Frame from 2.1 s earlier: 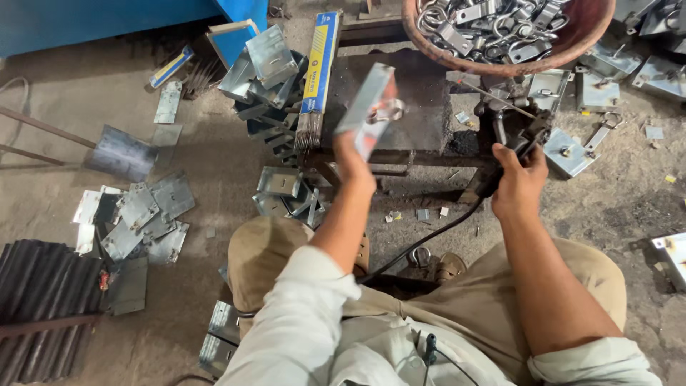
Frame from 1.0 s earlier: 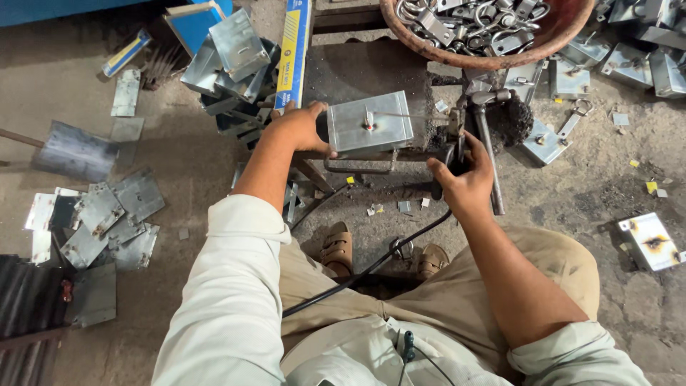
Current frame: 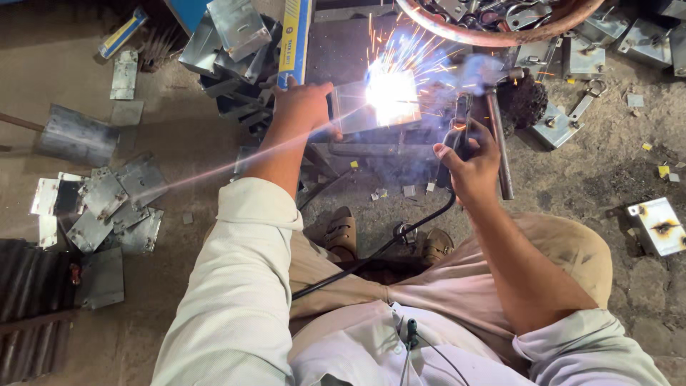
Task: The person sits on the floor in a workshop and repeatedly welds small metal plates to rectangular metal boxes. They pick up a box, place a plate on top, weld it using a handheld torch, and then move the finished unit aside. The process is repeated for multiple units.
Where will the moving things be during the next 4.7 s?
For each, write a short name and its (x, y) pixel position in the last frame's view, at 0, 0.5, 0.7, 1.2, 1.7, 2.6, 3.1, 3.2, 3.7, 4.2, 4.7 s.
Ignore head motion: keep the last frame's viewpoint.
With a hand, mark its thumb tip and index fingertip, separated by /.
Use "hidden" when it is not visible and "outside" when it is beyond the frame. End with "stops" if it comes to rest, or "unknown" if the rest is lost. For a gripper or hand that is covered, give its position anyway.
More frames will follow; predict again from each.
rectangular galvanized metal box: (376, 104) (373, 105) (372, 103) (355, 112) (355, 112) (355, 112) (355, 112) (355, 112) (355, 112) (364, 106) (371, 105)
black welding electrode holder with cable: (454, 140) (454, 139) (451, 137) (441, 154) (355, 187) (356, 172) (354, 166) (355, 167) (354, 165) outside hidden
left hand: (335, 140)/(325, 94) (334, 143)/(324, 91) (332, 140)/(324, 87) (375, 184)/(368, 154) (410, 233)/(412, 210) (413, 231)/(419, 206) (413, 231)/(420, 204) (413, 232)/(420, 204) (415, 227)/(421, 199) (349, 145)/(333, 106) (346, 140)/(338, 72)
right hand: (440, 148)/(458, 124) (435, 150)/(456, 123) (435, 148)/(458, 119) (433, 167)/(458, 130) (357, 199)/(353, 173) (357, 187)/(353, 157) (361, 186)/(356, 153) (362, 186)/(357, 153) (363, 182)/(361, 153) outside (625, 304)/(595, 293)

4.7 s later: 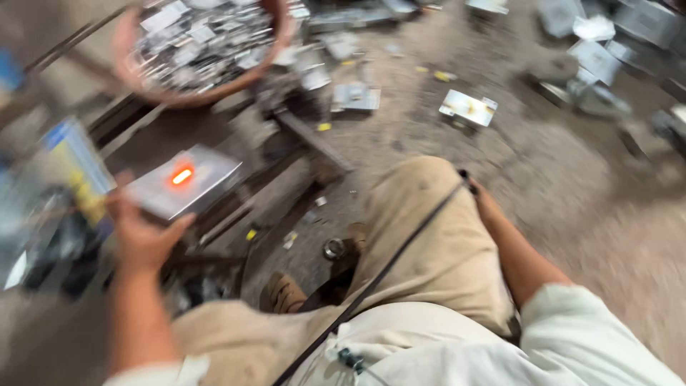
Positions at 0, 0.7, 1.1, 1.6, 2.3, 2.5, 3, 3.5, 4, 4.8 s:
rectangular galvanized metal box: (182, 182) (587, 63) (584, 99) hidden hidden hidden hidden hidden hidden hidden
rectangular galvanized metal box: (1, 225) (1, 225) (1, 225) (1, 225) (1, 221) (20, 282) (204, 229) (221, 229) (190, 214) (204, 236)
metal-handled hammer: (300, 129) (300, 129) (300, 129) (300, 129) (300, 129) (300, 129) (300, 129) (300, 129) (300, 129) (280, 131)
left hand: (189, 222)/(135, 176) (462, 132)/(445, 87) (246, 243)/(235, 219) (149, 325)/(130, 325) (17, 227)/(17, 216) outside (230, 213)/(198, 189) (224, 165)/(212, 158) (283, 50)/(263, 48) (168, 178)/(178, 176)
right hand: (470, 177)/(454, 184) (477, 197)/(480, 210) (514, 146)/(510, 163) (363, 138)/(374, 152) (333, 161)/(342, 170) (328, 160)/(334, 167) (257, 218)/(259, 193) (255, 230)/(260, 202) (263, 218)/(261, 184) (292, 163)/(296, 128)

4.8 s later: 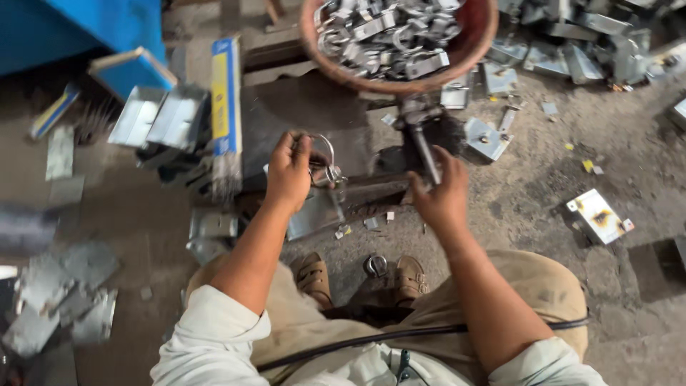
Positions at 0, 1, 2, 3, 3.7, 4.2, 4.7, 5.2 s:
rectangular galvanized metal box: (311, 204) (324, 180) (333, 179) (319, 152) (320, 144) stops
black welding electrode holder with cable: hidden hidden hidden hidden hidden (521, 175) (396, 183) (384, 182)
metal-handled hammer: (421, 145) (536, 184) (461, 142) (420, 179) stops
metal ring with hinged plate: (322, 163) (317, 165) (321, 171) (311, 147) (311, 139) stops
left hand: (309, 138)/(316, 139) (309, 148)/(308, 141) (309, 155)/(300, 142) (315, 149)/(313, 138) (312, 134)/(306, 130) stops
right hand: (413, 178)/(437, 149) (503, 228)/(499, 198) (443, 215)/(447, 203) (452, 192)/(466, 168) (579, 255)/(566, 248) (551, 156)/(538, 152) (380, 195)/(397, 175) (368, 195)/(387, 172)

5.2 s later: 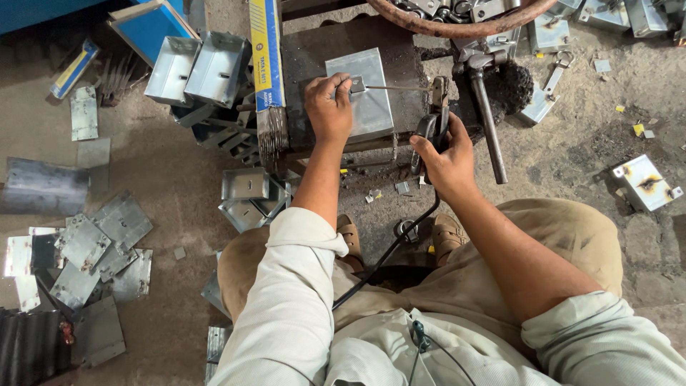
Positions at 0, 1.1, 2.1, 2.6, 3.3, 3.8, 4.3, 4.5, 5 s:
rectangular galvanized metal box: (359, 93) (360, 91) (360, 90) (362, 89) (364, 87) (362, 102) (348, 97) (339, 99) (370, 117)
black welding electrode holder with cable: (432, 125) (434, 123) (437, 120) (432, 120) (433, 119) (482, 106) (483, 102) (496, 97) (507, 108)
metal ring with hinged plate: (355, 85) (356, 82) hidden hidden hidden (358, 93) (344, 91) (363, 99) (364, 101)
left hand: (349, 81)/(346, 76) (349, 80)/(346, 76) (346, 80)/(345, 73) (348, 82)/(347, 76) (348, 78)/(347, 73) (338, 87)/(331, 80) (390, 124)/(323, 111) (319, 124)/(313, 115) (327, 159)/(390, 144)
right hand: (414, 139)/(434, 115) (413, 137)/(434, 115) (417, 132)/(432, 113) (414, 135)/(428, 114) (416, 134)/(428, 114) (464, 105)/(482, 88) (465, 105)/(479, 90) (482, 103)/(494, 90) (496, 105)/(509, 95)

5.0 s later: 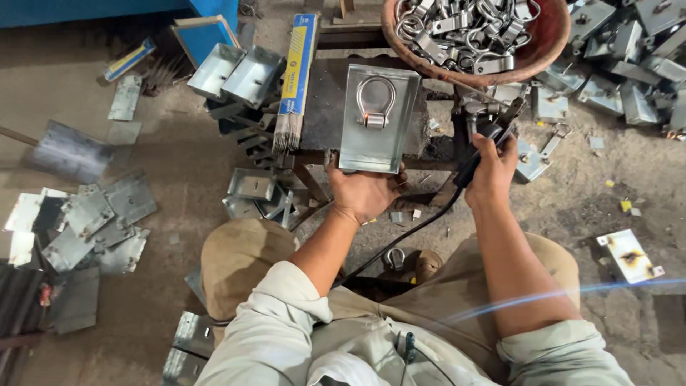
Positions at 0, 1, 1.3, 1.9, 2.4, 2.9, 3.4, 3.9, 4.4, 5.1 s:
rectangular galvanized metal box: (377, 118) (375, 123) (375, 120) (379, 118) (378, 116) (364, 123) stops
black welding electrode holder with cable: (488, 142) (434, 152) (426, 151) (428, 151) (428, 149) (418, 147) (365, 172) (367, 169) (368, 168) (376, 167)
metal ring with hinged plate: (375, 103) (373, 121) hidden hidden hidden (370, 119) stops
left hand: (335, 152)/(389, 150) (333, 159)/(333, 105) (333, 157)/(333, 104) (336, 156)/(334, 102) (336, 155)/(335, 101) (387, 222)/(387, 195) (400, 252)/(408, 231) (414, 249)/(415, 232) (407, 247)/(408, 224) (407, 250)/(412, 219)
right hand: (479, 137)/(491, 132) (414, 156)/(435, 138) (410, 156)/(423, 145) (413, 154)/(422, 145) (412, 152)/(421, 143) (407, 164)/(423, 133) (365, 187)/(362, 163) (370, 180)/(369, 158) (372, 182)/(368, 159) (379, 181)/(378, 158)

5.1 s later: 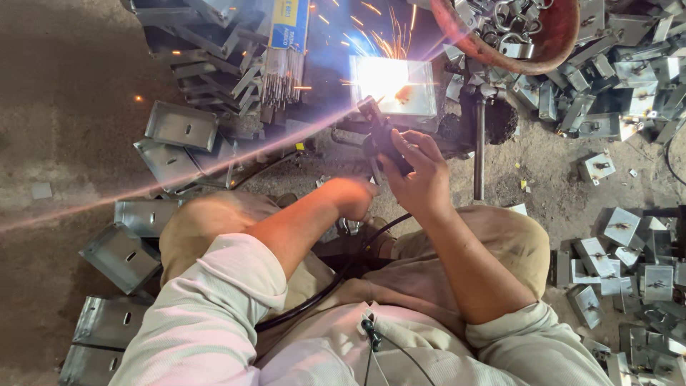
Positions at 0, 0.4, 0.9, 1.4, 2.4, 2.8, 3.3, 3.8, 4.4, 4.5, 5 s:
rectangular galvanized metal box: (393, 87) (393, 87) (393, 87) (383, 80) (680, 354) (680, 354) hidden hidden hidden hidden hidden
rectangular galvanized metal box: outside outside outside outside outside outside outside outside (369, 139) (365, 140) (381, 157)
black welding electrode holder with cable: (385, 142) (390, 138) (498, 149) (505, 285) hidden hidden hidden hidden hidden hidden hidden
left hand: (371, 227)/(377, 194) (370, 220)/(372, 195) (383, 190)/(379, 171) (335, 111)/(348, 37) (505, 276)/(528, 244) (269, 192)/(274, 163) (216, 89)/(199, 78) (208, 10)/(200, 17) (386, 189)/(386, 178) (392, 189)/(390, 175) (497, 109)/(483, 90)
right hand: (383, 158)/(393, 132) (388, 155)/(399, 128) (520, 147)/(526, 121) (514, 280)/(488, 272) (507, 321)/(496, 331) (585, 290)/(565, 293) (473, 180)/(467, 188) (448, 170)/(443, 179) (431, 169)/(426, 178) (423, 170)/(420, 178) (401, 185)/(405, 162)

